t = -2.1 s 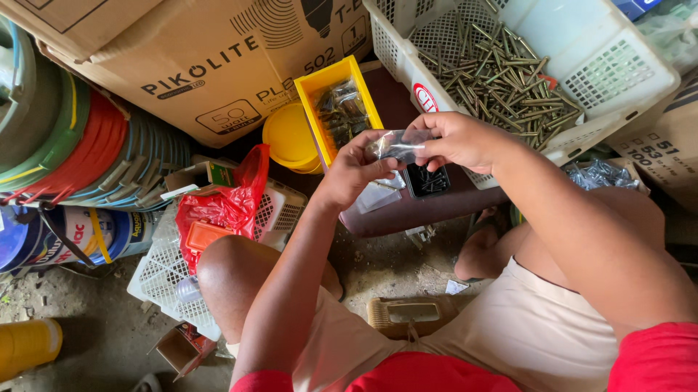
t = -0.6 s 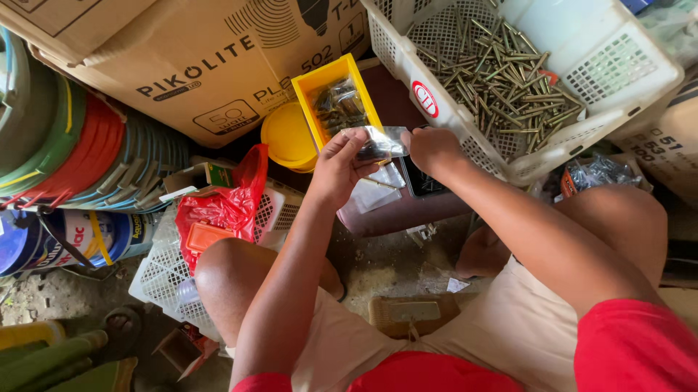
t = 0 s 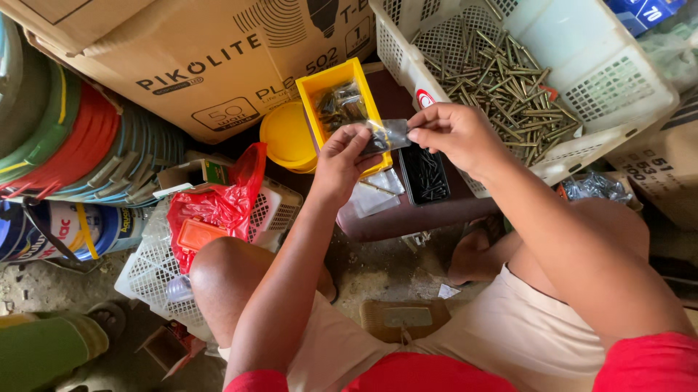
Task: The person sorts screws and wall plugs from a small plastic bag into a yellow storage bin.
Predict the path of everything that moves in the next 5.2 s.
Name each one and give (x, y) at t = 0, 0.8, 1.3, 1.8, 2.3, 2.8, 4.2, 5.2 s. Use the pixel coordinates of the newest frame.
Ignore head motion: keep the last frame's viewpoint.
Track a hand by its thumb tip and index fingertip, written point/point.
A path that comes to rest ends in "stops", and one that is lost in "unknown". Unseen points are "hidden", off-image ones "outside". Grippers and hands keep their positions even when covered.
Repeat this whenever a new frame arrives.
small clear plastic bag: (385, 136) (389, 135) (393, 141) (387, 146) (375, 158) (386, 129) (388, 154) (339, 134)
left hand: (366, 131)/(366, 133) (373, 135)/(376, 130) (374, 133)/(378, 128) (375, 133)/(382, 131) (374, 132)/(383, 135) (357, 128)/(361, 126) (370, 143)/(375, 140) (309, 139)/(313, 138)
right hand: (412, 137)/(410, 123) (404, 138)/(414, 128) (399, 141)/(400, 136) (393, 147)/(394, 138) (408, 151)/(393, 132) (385, 148)/(395, 128) (405, 139)/(389, 141) (352, 136)/(361, 141)

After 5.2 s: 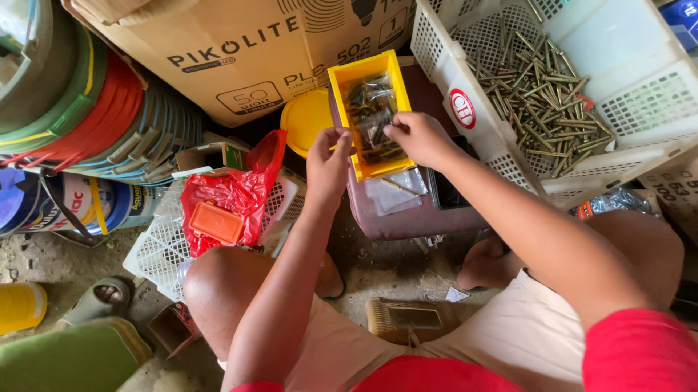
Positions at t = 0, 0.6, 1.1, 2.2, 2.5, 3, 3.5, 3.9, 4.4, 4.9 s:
small clear plastic bag: (376, 131) (370, 115) (380, 128) hidden hidden hidden hidden hidden hidden hidden
small clear plastic bag: hidden hidden (401, 185) (419, 170) (420, 178) (425, 176) (426, 186) (430, 190) (425, 185) (428, 182)
black screw: hidden hidden hidden hidden hidden hidden (451, 148) (444, 160) (430, 172) (433, 182)
left hand: (347, 133)/(349, 132) (338, 130)/(342, 128) (350, 135)/(354, 133) (425, 157)/(419, 159) (419, 152)/(423, 156) (425, 167)/(419, 162) (431, 173)/(428, 170) (438, 180)/(434, 174) (434, 174)/(427, 169) (428, 176)/(432, 168)
right hand: (386, 133)/(394, 139) (366, 122)/(377, 117) (375, 216)/(375, 202) (433, 158)/(429, 152) (449, 168)/(449, 164) (450, 177)/(458, 175) (469, 137)/(465, 126) (455, 149)/(451, 141) (439, 168)/(438, 168) (451, 166)/(452, 161)

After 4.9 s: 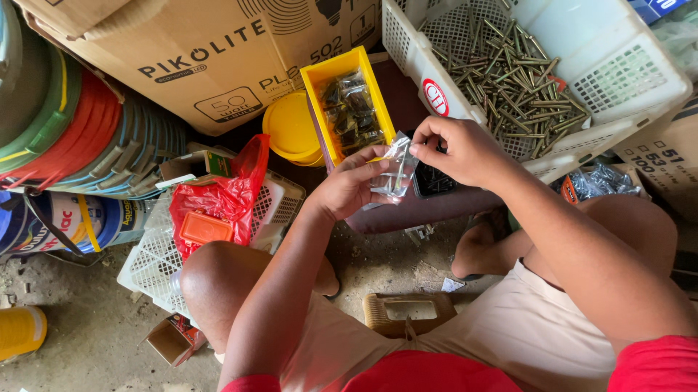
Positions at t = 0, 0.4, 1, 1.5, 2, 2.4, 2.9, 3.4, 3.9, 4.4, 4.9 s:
small clear plastic bag: (395, 169) (398, 160) (393, 149) (393, 150) (380, 133) (386, 136) (384, 134) (397, 135) (399, 132) (402, 145) (401, 139)
left hand: (392, 162)/(398, 155) (389, 156)/(396, 145) (372, 143)/(384, 138) (369, 140)/(383, 138) (350, 130)/(361, 131) (358, 132)/(369, 130) (357, 132)/(367, 128) (371, 132)/(379, 129) (373, 131)/(380, 128) (386, 139)/(396, 135) (381, 135)/(388, 134)
right hand: (416, 151)/(417, 146) (410, 161)/(409, 152) (410, 164)/(406, 149) (409, 164)/(412, 157) (424, 147)/(424, 143) (420, 162)/(424, 163) (437, 118)/(428, 111) (436, 129)/(427, 123) (452, 125)/(445, 121) (424, 143)/(416, 138) (428, 159)/(412, 148)

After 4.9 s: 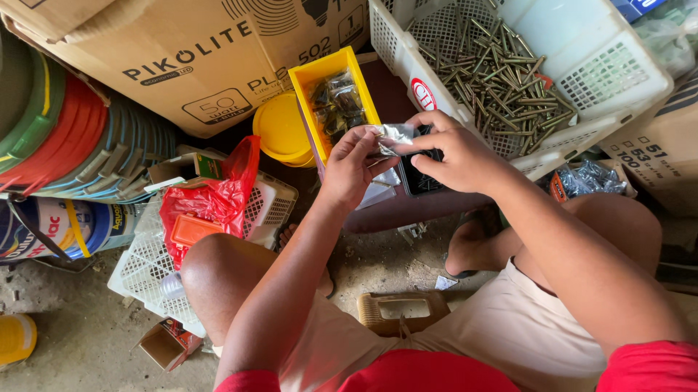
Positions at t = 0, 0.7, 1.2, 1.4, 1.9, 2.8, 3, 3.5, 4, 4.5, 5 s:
small clear plastic bag: (388, 139) (379, 133) (375, 131) (373, 132) (386, 142) (382, 138) (382, 141) (373, 136) (372, 135) (373, 134) (378, 126)
black screw: hidden hidden (408, 116) (405, 130) hidden hidden hidden hidden hidden hidden hidden
left hand: (368, 136)/(376, 134) (354, 131)/(361, 131) (350, 130)/(357, 131) (349, 131)/(356, 131) (364, 137)/(372, 133) (358, 136)/(367, 132) (359, 138)/(368, 136) (349, 134)/(353, 134) (348, 134)/(352, 134) (348, 132)/(354, 131) (353, 125)/(354, 129)
right hand: (415, 158)/(399, 148) (406, 153)/(405, 149) (421, 112)/(414, 107) (429, 134)/(406, 123) (407, 146)/(402, 137) (408, 150)/(400, 140) (401, 158)/(394, 149) (410, 167)/(409, 159) (410, 148)/(410, 138) (407, 144)/(411, 135) (441, 118)/(442, 111)

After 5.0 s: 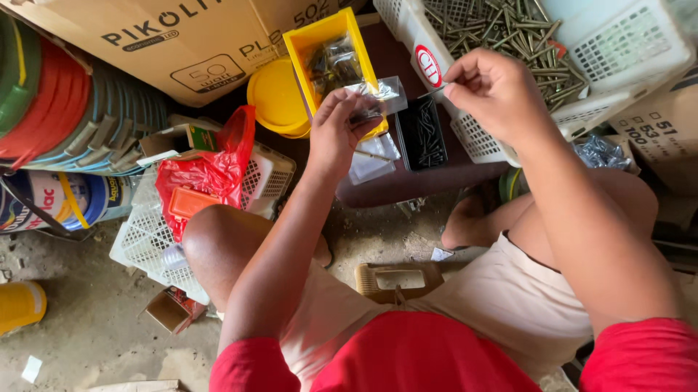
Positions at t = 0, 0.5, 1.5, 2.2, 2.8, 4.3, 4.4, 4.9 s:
small clear plastic bag: (378, 98) (381, 111) (376, 94) (377, 96) (394, 104) (380, 97) stops
left hand: (352, 97)/(352, 101) (363, 106)/(365, 111) (348, 93)/(354, 91) (350, 94)/(355, 94) (376, 99)/(382, 97) (352, 92)/(358, 91) stops
right hand: (446, 91)/(447, 82) (408, 120)/(387, 104) (425, 126)/(425, 131) (431, 108)/(434, 107) (422, 109)/(419, 103) (415, 118)/(414, 121) (410, 124)/(410, 122) (412, 107)/(415, 104)

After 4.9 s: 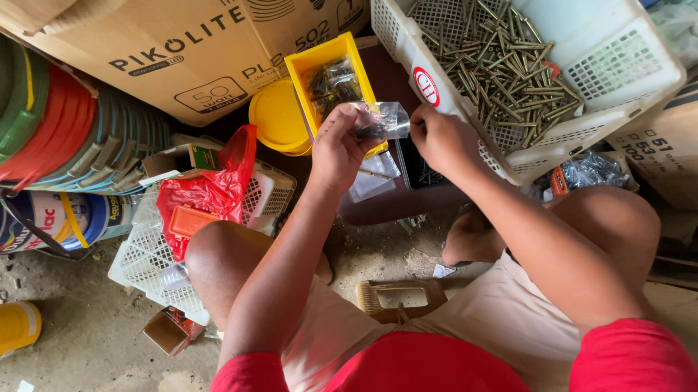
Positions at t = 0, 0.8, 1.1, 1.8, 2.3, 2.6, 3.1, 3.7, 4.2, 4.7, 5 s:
small clear plastic bag: (381, 121) (395, 128) (393, 130) (381, 119) (381, 119) (381, 119) (388, 131) (386, 122) (382, 122) stops
left hand: (352, 113)/(358, 111) (370, 120)/(379, 117) (375, 120)/(386, 117) (355, 114)/(361, 112) (354, 115)/(360, 113) (354, 115)/(358, 114) (375, 122)/(384, 120) (358, 117)/(368, 113) (355, 117)/(365, 113) (353, 115)/(360, 112) (354, 117)/(359, 115)
right hand: (412, 127)/(415, 124) (422, 125)/(415, 121) (411, 138)/(403, 132) (417, 135)/(418, 131) (413, 156)/(418, 154) (438, 122)/(432, 109) (399, 140)/(398, 130) (424, 111)/(423, 107) (405, 146)/(413, 142) (416, 117)/(424, 118) (433, 120)/(423, 108)

